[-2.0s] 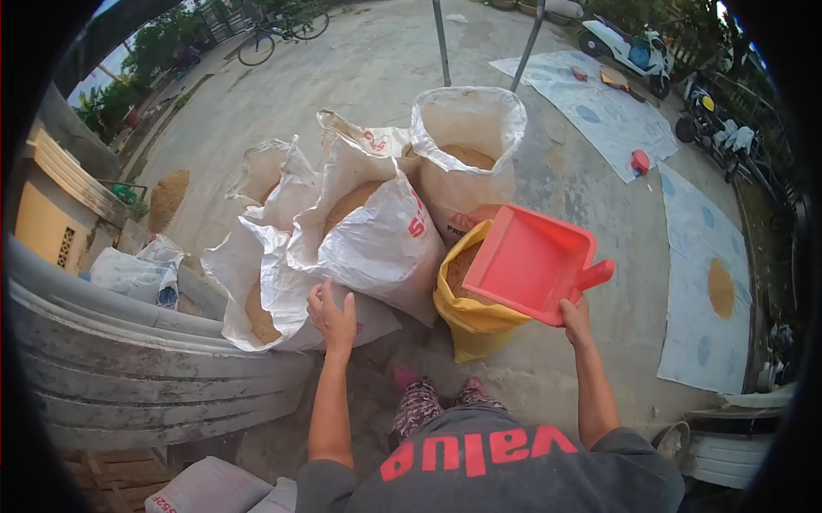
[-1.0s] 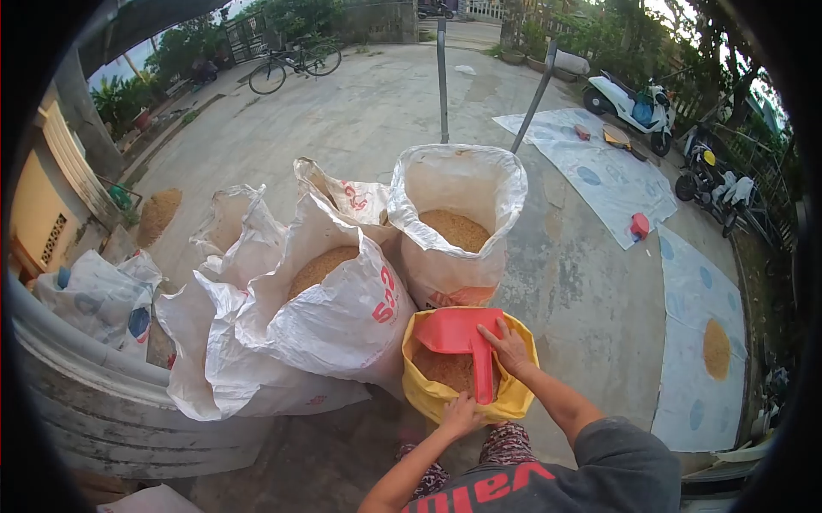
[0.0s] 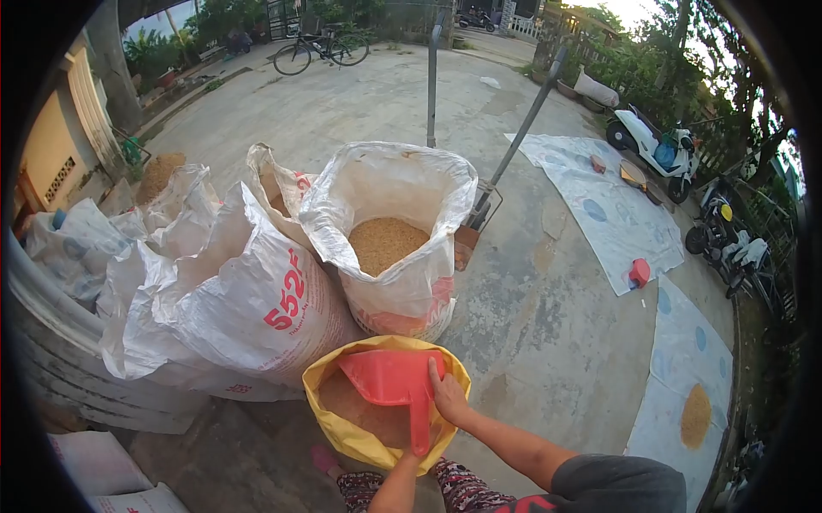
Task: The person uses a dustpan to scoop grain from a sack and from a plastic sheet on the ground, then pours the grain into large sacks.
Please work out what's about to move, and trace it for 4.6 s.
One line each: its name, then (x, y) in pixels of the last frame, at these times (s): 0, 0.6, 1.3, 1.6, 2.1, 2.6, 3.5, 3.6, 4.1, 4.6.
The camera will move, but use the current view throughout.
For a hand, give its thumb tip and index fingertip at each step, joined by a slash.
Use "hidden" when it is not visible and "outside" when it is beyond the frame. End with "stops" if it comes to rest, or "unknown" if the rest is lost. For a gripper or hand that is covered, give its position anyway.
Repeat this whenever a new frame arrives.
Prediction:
red plastic dustpan: (393, 380) (393, 377) (408, 382) (415, 369) (423, 379) (427, 396) (431, 389) stops
left hand: (442, 421)/(435, 411) (424, 435)/(425, 428) (425, 438)/(426, 435) (424, 437)/(428, 431) (416, 432)/(412, 427) (352, 406)/(329, 417) (348, 387)/(330, 390) (352, 397)/(337, 402) (337, 388)/(329, 387) (372, 387)/(360, 386)
right hand: (439, 387)/(434, 360) (435, 391)/(433, 362) (447, 409)/(451, 379) (441, 401)/(455, 377) (450, 406)/(454, 392) (450, 427)/(444, 415) (449, 420)/(446, 413) stops

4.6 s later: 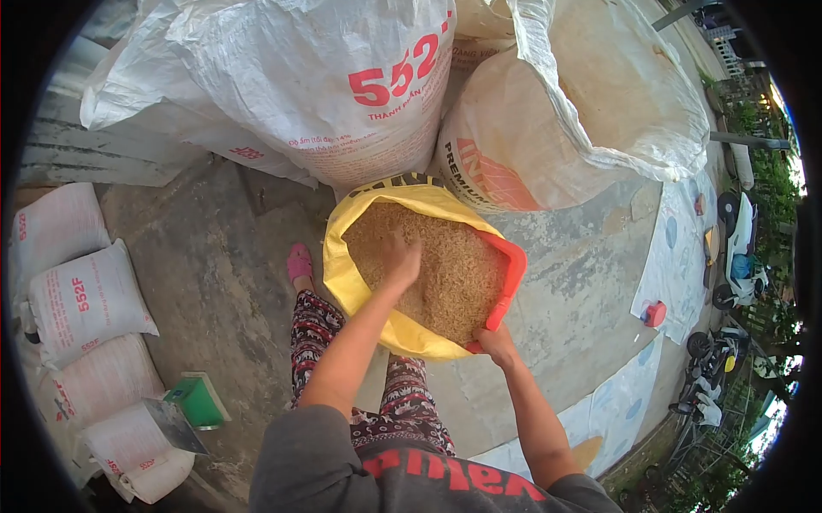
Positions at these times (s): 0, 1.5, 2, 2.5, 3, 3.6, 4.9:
red plastic dustpan: (485, 283) (479, 279) (468, 275) (462, 275) (464, 276) (469, 283) (456, 374)
left hand: (419, 238)/(402, 224) (426, 206)/(406, 194) (396, 233)/(382, 226) (414, 254)/(401, 236) (389, 303)/(394, 245) (399, 312)/(392, 286) (231, 233)/(242, 214)
right hand: (477, 331)/(475, 320) (459, 321)/(463, 301) (461, 312)/(473, 294) (478, 312)/(476, 297) (491, 317)/(489, 301) (492, 326)/(493, 306) (439, 428)/(450, 413)

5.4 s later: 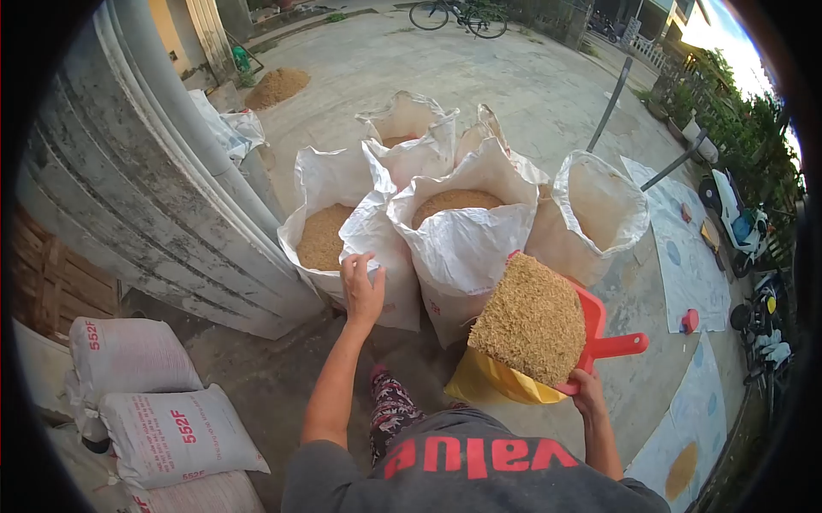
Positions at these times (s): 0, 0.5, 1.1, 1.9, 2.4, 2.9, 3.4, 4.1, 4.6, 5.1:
red plastic dustpan: (545, 326) (412, 191) (343, 166) (427, 167) (609, 387) (599, 366) (567, 331) (560, 315) (557, 319) (557, 329)
yellow grain sack: (501, 372) (501, 372) (501, 372) (501, 372) (501, 372) (517, 352) (533, 347) (531, 341) (534, 349) (523, 355)
left hand: (389, 273)/(376, 256) (373, 257)/(383, 241) (375, 252)/(387, 235) (374, 243)/(369, 217) (478, 328)/(486, 304) (520, 385)/(520, 375) (554, 398)/(550, 376) (558, 383)/(556, 381) (559, 388)/(559, 386) (519, 358)/(499, 366)
right hand: (572, 371)/(568, 356) (458, 221)/(455, 212) (357, 162)/(360, 157) (467, 206)/(469, 195) (598, 431)/(609, 420) (591, 402)/(610, 389) (573, 356)/(578, 337) (577, 337)/(579, 312) (572, 342)/(577, 321) (580, 353)/(582, 331)

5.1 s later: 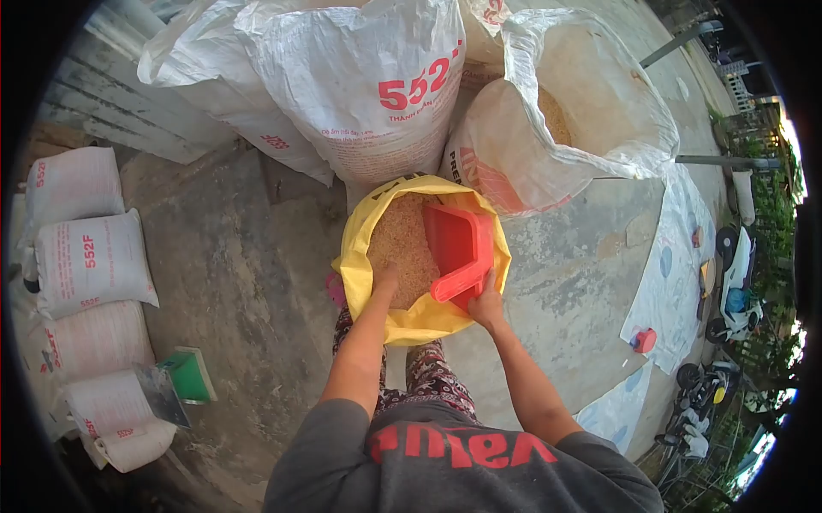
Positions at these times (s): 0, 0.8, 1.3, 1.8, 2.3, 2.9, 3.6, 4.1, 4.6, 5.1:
red plastic dustpan: (460, 246) (461, 260) (458, 264) (457, 283) (459, 281) (441, 258) (442, 251) (447, 258) (458, 278) (459, 321)
left hand: (394, 259)/(367, 258) (387, 252)/(381, 259) (381, 237)/(379, 246) unknown
right hand: (476, 298)/(496, 268) (470, 294)/(491, 268) (450, 301)/(469, 276) (450, 309)/(455, 296) (456, 309)/(460, 297) (442, 282)/(454, 262) (456, 277)/(455, 270) (468, 294)/(464, 284) (468, 325)/(470, 316) (443, 367)/(456, 352)

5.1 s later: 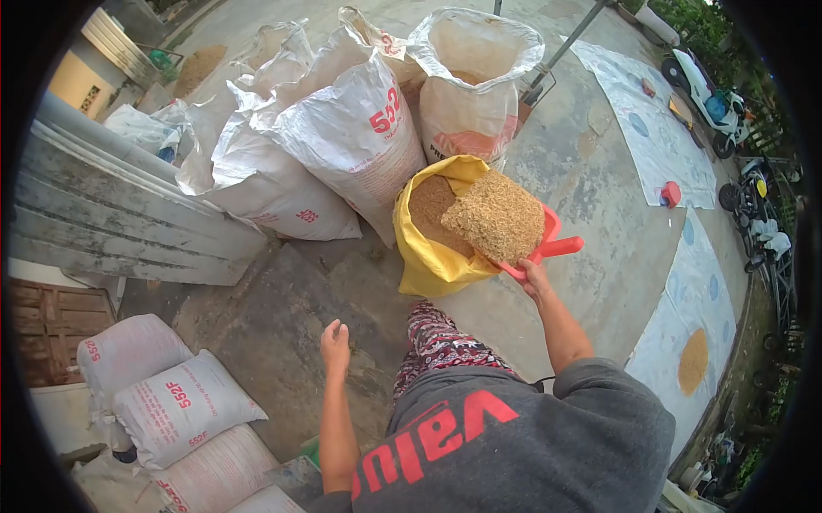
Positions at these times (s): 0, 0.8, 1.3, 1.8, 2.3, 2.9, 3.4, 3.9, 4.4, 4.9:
red plastic dustpan: (506, 224) (457, 207) (297, 116) (226, 100) (210, 118) (277, 60) (388, 172) (397, 208) (447, 331) (489, 347)
left hand: (344, 326)/(336, 320) (260, 214)/(258, 205) (231, 165)/(221, 161) (235, 162)/(242, 144) (233, 165)/(235, 143) (220, 145)/(210, 160) (266, 138)/(256, 144) (251, 170)/(251, 163) (225, 152)/(225, 139) (315, 159)/(318, 152)
right hand: (519, 260)/(521, 249) (470, 258)/(478, 242) (325, 141)/(331, 132) (245, 94)/(248, 91) (220, 108)/(222, 100) (292, 79)/(302, 68) (352, 225)/(378, 223) (358, 269)/(380, 270) (411, 376)/(433, 374) (460, 393)/(483, 387)

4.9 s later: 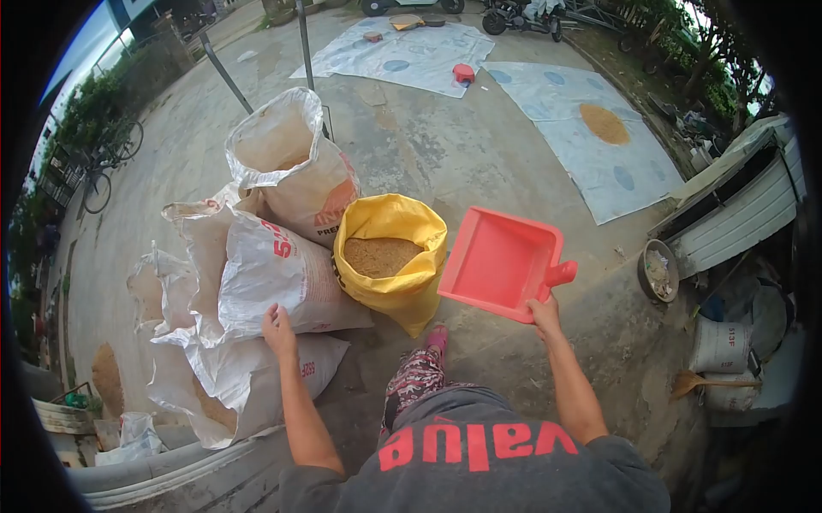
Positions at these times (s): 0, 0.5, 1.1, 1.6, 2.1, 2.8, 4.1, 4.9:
red plastic dustpan: (503, 264) (405, 208) (378, 236) (372, 250) (359, 249) (363, 232) (389, 215) (388, 218)
left hand: (281, 309)/(275, 306) (380, 272)/(361, 280) (418, 260)/(403, 269) (442, 220)/(423, 237) (402, 193)/(386, 222) (404, 196)/(396, 206) unknown
right hand: (529, 301)/(532, 283) (449, 215)/(438, 188) (401, 215)/(381, 213) (388, 225)/(366, 233) (360, 220)/(347, 238) (374, 205)/(352, 215) (413, 205)/(395, 200) (406, 215)/(396, 213)

